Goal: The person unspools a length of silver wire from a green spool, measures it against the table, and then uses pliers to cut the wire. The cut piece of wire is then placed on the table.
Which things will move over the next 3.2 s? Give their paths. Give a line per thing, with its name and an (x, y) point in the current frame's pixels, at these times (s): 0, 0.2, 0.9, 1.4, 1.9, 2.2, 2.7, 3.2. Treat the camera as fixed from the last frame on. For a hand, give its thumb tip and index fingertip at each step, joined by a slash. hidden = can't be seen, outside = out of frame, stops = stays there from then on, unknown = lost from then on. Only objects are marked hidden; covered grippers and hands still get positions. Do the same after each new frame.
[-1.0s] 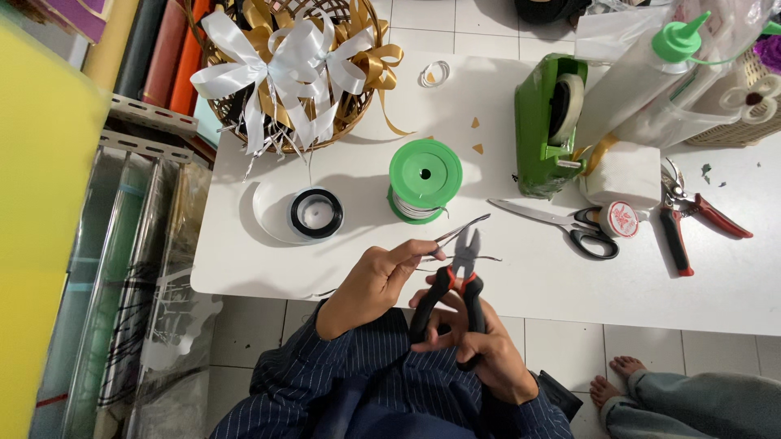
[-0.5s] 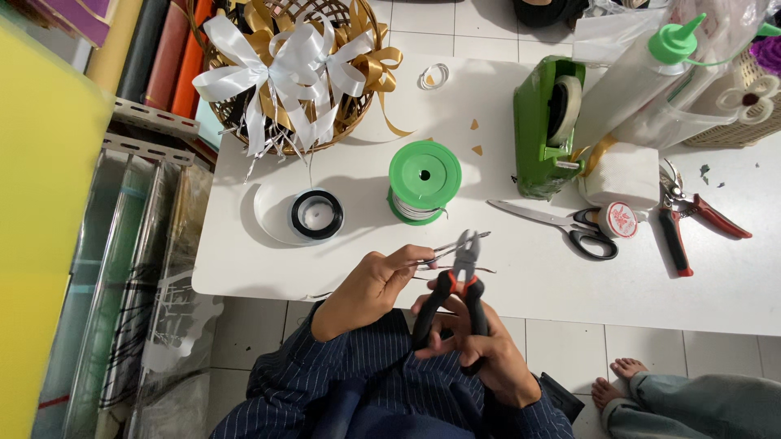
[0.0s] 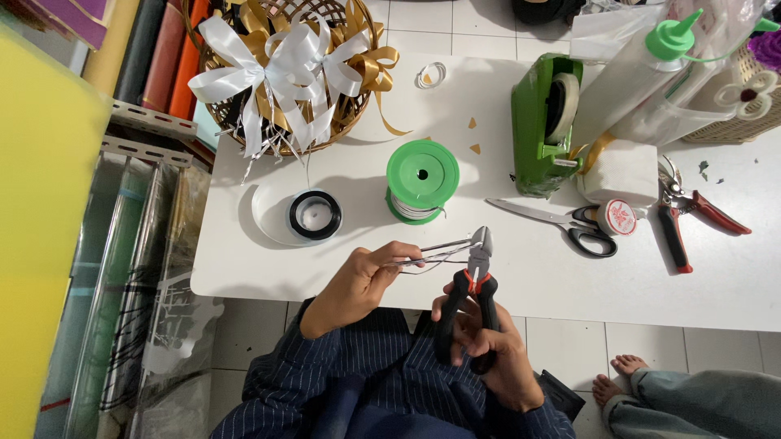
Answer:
black and red cutting pliers: (473, 291) (478, 294) (532, 294) (517, 233) stops
bunch of silver wire: (426, 256) (420, 257) (330, 234) (315, 252) (356, 264) (365, 271) (404, 204) (467, 197)
green wire spool: (420, 182) (420, 182) (420, 182) (420, 182) (420, 182) (445, 148) (483, 106) (483, 106)
left hand: (400, 271)/(423, 265) (388, 270)/(414, 266) (308, 254)/(326, 247) (310, 223)/(320, 230) (343, 234)/(354, 231) (354, 239)/(364, 236) (398, 199)/(405, 194) (383, 241)/(378, 217)
right hand: (474, 357)/(446, 301) (492, 363)/(452, 309) (551, 335)/(522, 300) (507, 253)/(532, 229) (401, 225)/(388, 195) (439, 181)/(419, 166) (424, 244)/(433, 203) (487, 234)/(489, 216)

